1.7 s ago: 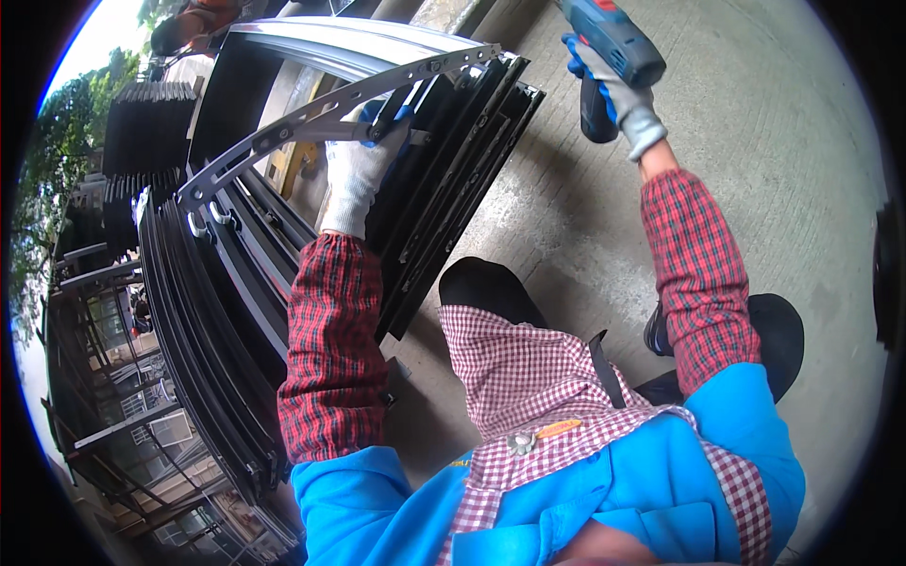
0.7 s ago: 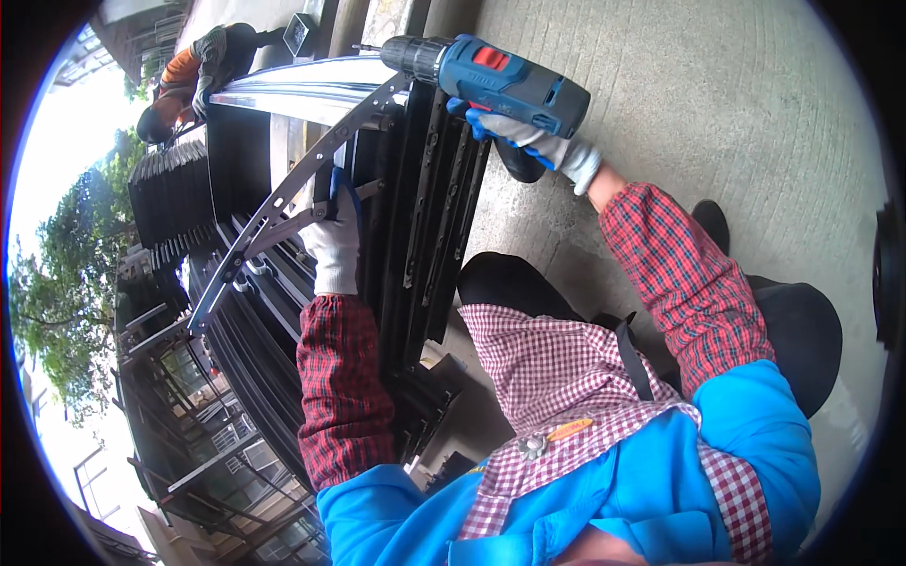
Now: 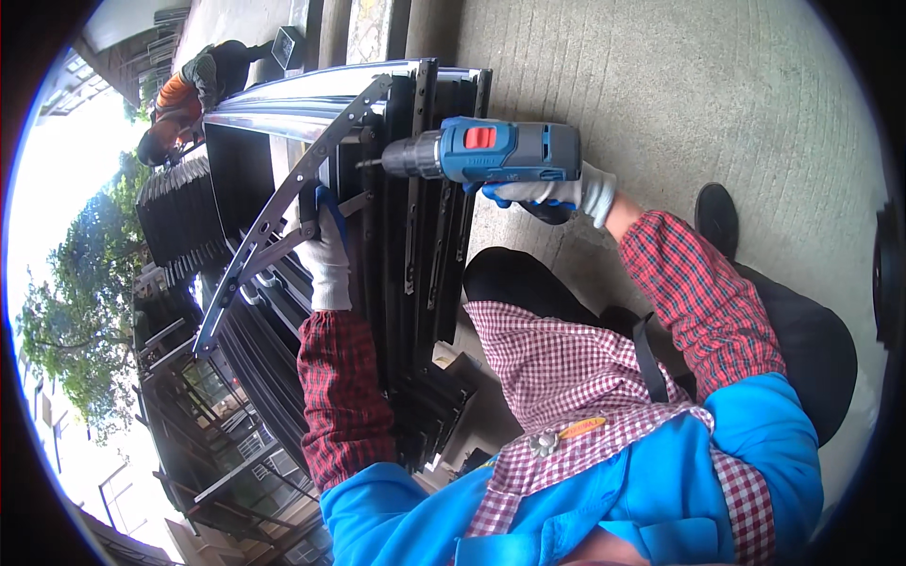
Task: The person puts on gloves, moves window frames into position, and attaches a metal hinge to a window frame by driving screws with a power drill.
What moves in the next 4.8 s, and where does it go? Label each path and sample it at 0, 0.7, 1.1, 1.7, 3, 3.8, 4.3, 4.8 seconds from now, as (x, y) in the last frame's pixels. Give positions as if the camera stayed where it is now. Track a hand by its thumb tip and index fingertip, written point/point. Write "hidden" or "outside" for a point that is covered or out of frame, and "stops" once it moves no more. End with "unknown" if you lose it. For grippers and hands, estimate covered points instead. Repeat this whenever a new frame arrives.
blue cordless power drill: (491, 151) (485, 156) (489, 139) (484, 152) (501, 159) (507, 246) (484, 272) (483, 276)
left hand: (318, 200)/(325, 191) (315, 194)/(322, 188) (318, 192)/(326, 187) (319, 201)/(321, 195) (318, 194)/(321, 186) (341, 185)/(339, 174) stops
right hand: (480, 191)/(465, 164) (485, 190)/(463, 164) (483, 188)/(462, 162) (480, 196)/(466, 170) (503, 206)/(482, 165) (500, 255)/(478, 223) (474, 271)/(462, 239) (484, 278)/(453, 238)

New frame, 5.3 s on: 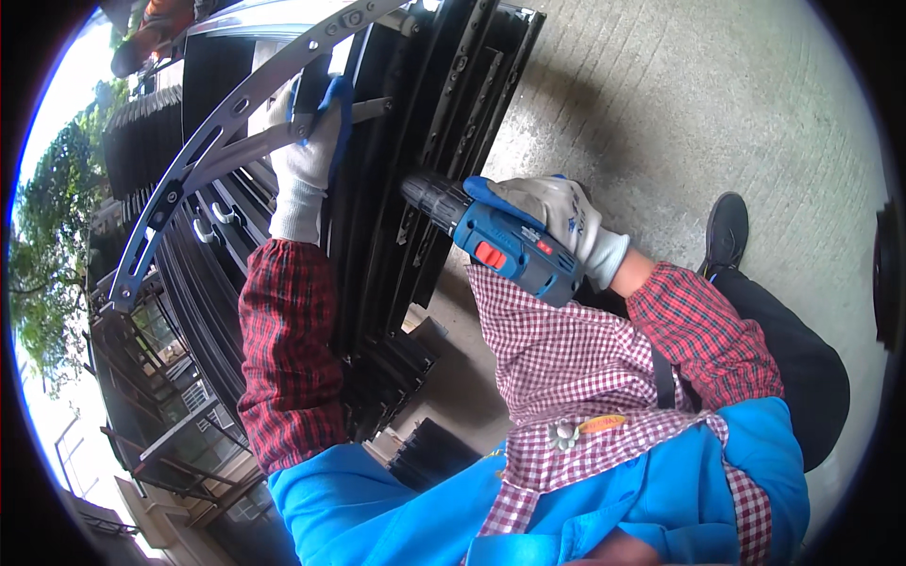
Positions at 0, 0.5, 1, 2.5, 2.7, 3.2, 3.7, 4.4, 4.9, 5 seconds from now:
blue cordless power drill: (500, 243) (544, 172) (563, 141) (547, 144) (547, 139) (544, 143) (550, 137) stops
left hand: (341, 94)/(336, 90) (340, 89)/(335, 86) (358, 84)/(350, 91) (336, 100)/(321, 86) (335, 102)/(320, 85) (338, 99)/(322, 87) stops
right hand: (497, 227)/(471, 179) (557, 171)/(529, 115) (531, 191)/(515, 142) (543, 164)/(528, 98) (551, 167)/(528, 94) (516, 180)/(513, 111) (576, 134)/(518, 138) (576, 126)/(517, 150) (580, 131)/(523, 147) (579, 134)/(525, 146)

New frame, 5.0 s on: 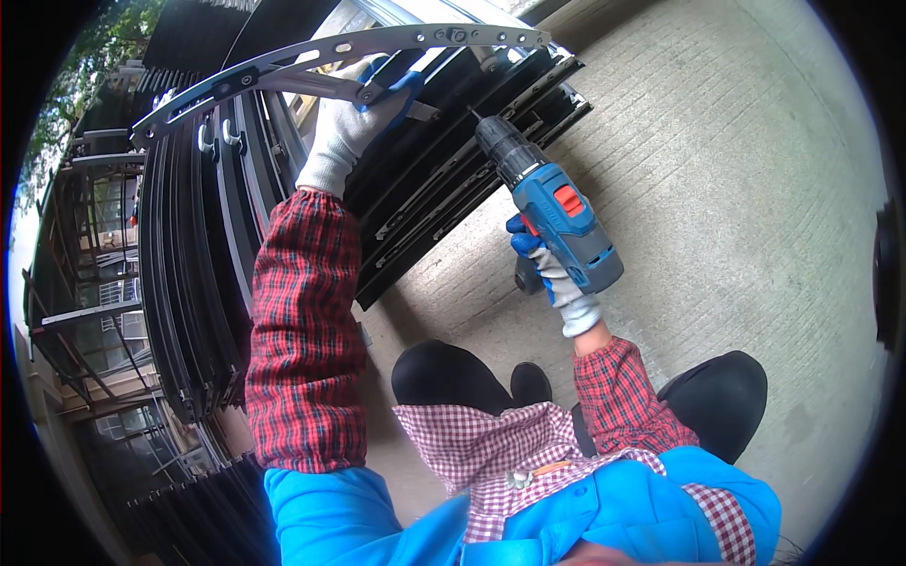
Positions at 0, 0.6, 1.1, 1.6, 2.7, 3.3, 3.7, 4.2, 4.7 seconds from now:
blue cordless power drill: (555, 207) (536, 211) (560, 193) (550, 192) (576, 196) (600, 238) (573, 260) (565, 253) (564, 245)
handful of small screws: hidden hidden hidden hidden hidden (439, 217) (437, 220) (416, 225) (440, 228)
left hand: (411, 88)/(398, 66) (414, 87)/(401, 63) (413, 86)/(401, 64) (404, 91)/(391, 67) (380, 212)/(407, 218) (401, 208)/(422, 172) (412, 205)/(411, 167) (377, 212)/(387, 180) (416, 205)/(429, 174)
right hand: (578, 215)/(530, 205) (553, 215)/(545, 176) (525, 224)/(549, 169) (543, 212)/(528, 184) (559, 234)/(543, 212) (588, 296)/(578, 238) (554, 321)/(556, 224) (545, 312)/(545, 223) (530, 313)/(532, 219)

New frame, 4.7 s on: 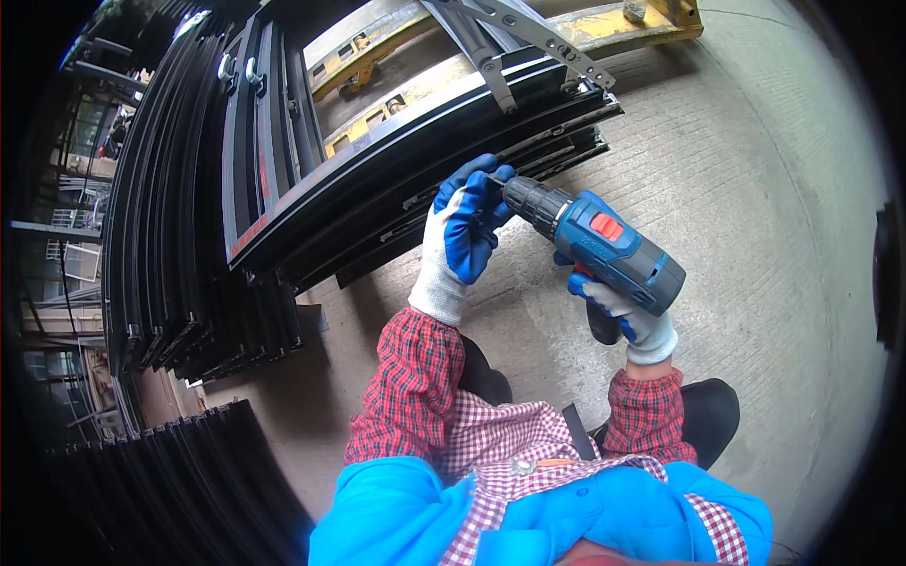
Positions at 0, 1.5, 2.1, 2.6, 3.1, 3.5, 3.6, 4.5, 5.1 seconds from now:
blue cordless power drill: (602, 242) (573, 256) (564, 268) (579, 239) (572, 222) (572, 222) (570, 221) (574, 223) (559, 228)
left hand: (469, 181)/(482, 160) (456, 177)/(460, 149) (464, 162)/(480, 144) (444, 145)/(432, 131) (484, 91)/(450, 72) (495, 87)/(459, 84) (498, 86)/(462, 85) (500, 93)/(463, 92) (495, 88)/(454, 89)
right hand: (558, 297)/(580, 215) (602, 284)/(572, 221) (537, 295)/(564, 225) (552, 261)/(574, 215) (536, 252)/(540, 230) (542, 249)/(544, 226) (540, 250)/(541, 227) (551, 243)/(539, 221) (536, 252)/(526, 238)

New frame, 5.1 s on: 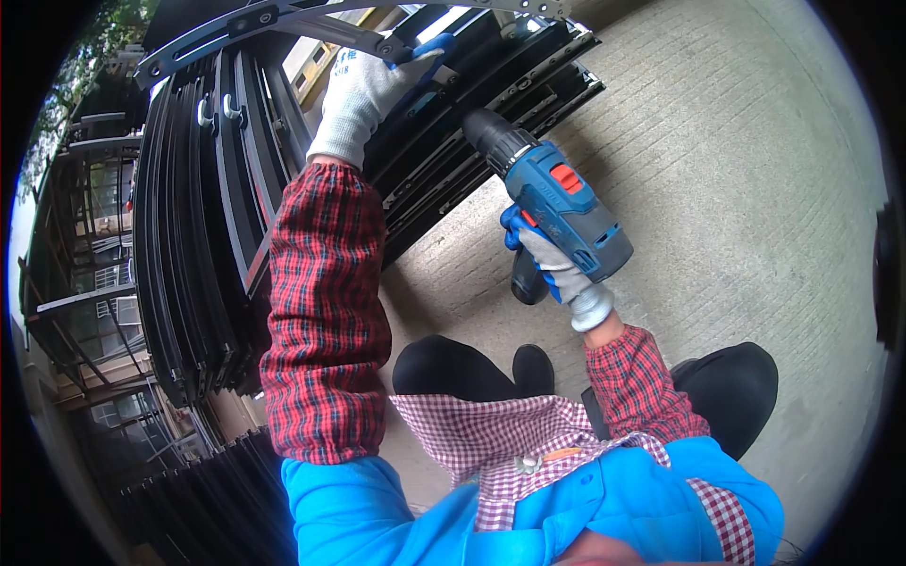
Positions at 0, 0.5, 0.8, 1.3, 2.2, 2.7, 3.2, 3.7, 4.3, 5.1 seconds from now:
blue cordless power drill: (553, 192) (555, 184) (558, 182) (529, 196) (616, 202) (640, 205) (652, 210) (648, 195) (664, 215) (630, 204)
handful of small screws: hidden hidden hidden hidden (496, 162) (527, 131) (521, 143) (505, 143) (490, 133) (499, 154)
left hand: (437, 56)/(402, 69) (420, 55)/(386, 63) (428, 56)/(390, 71) (439, 53)/(401, 55) (460, 115)/(504, 123) (483, 107)/(529, 93) (512, 125)/(522, 98) (480, 123)/(501, 103) (423, 112)/(476, 85) (455, 129)/(502, 115)
right hand: (530, 224)/(517, 210) (532, 219)/(522, 214) (522, 226)/(518, 209) (503, 215)/(518, 164) (566, 237)/(567, 208) (607, 256)/(597, 209) (627, 248)/(626, 216) (618, 241)/(622, 210) (643, 262)/(639, 229) (610, 249)/(603, 216)

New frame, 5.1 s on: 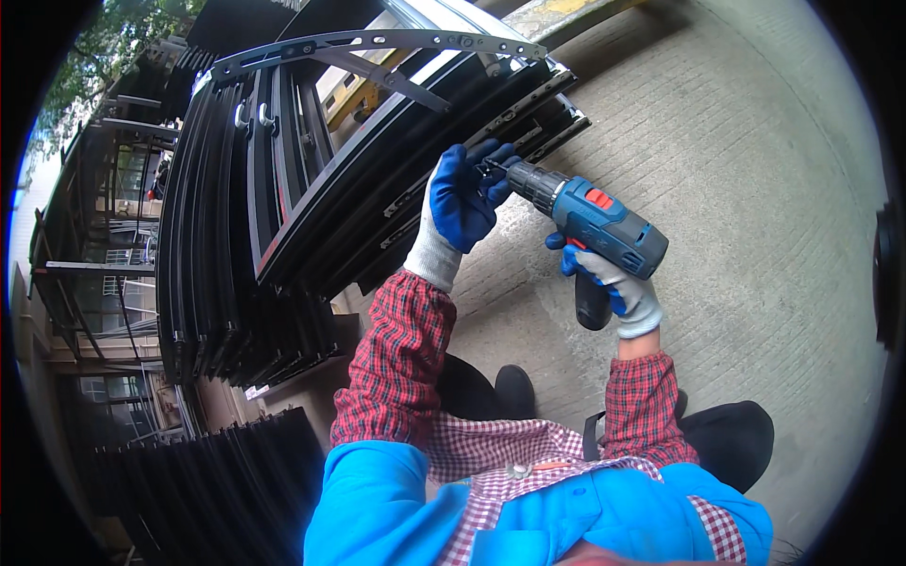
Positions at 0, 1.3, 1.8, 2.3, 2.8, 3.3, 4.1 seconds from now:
blue cordless power drill: (592, 218) (582, 228) (579, 199) (566, 174) (546, 181) (538, 187) (520, 192)
left hand: (447, 152)/(488, 143) (448, 145)/(470, 135) (416, 134)/(455, 141) (427, 99)/(397, 86) (433, 86)/(400, 98) (438, 85)/(403, 92) (477, 97)/(469, 101)
right hand: (572, 258)/(568, 229) (549, 264)/(564, 202) (544, 232)/(554, 194) (535, 202)/(538, 179) (521, 199)/(529, 174) (516, 205)/(544, 150) (509, 206)/(540, 148)

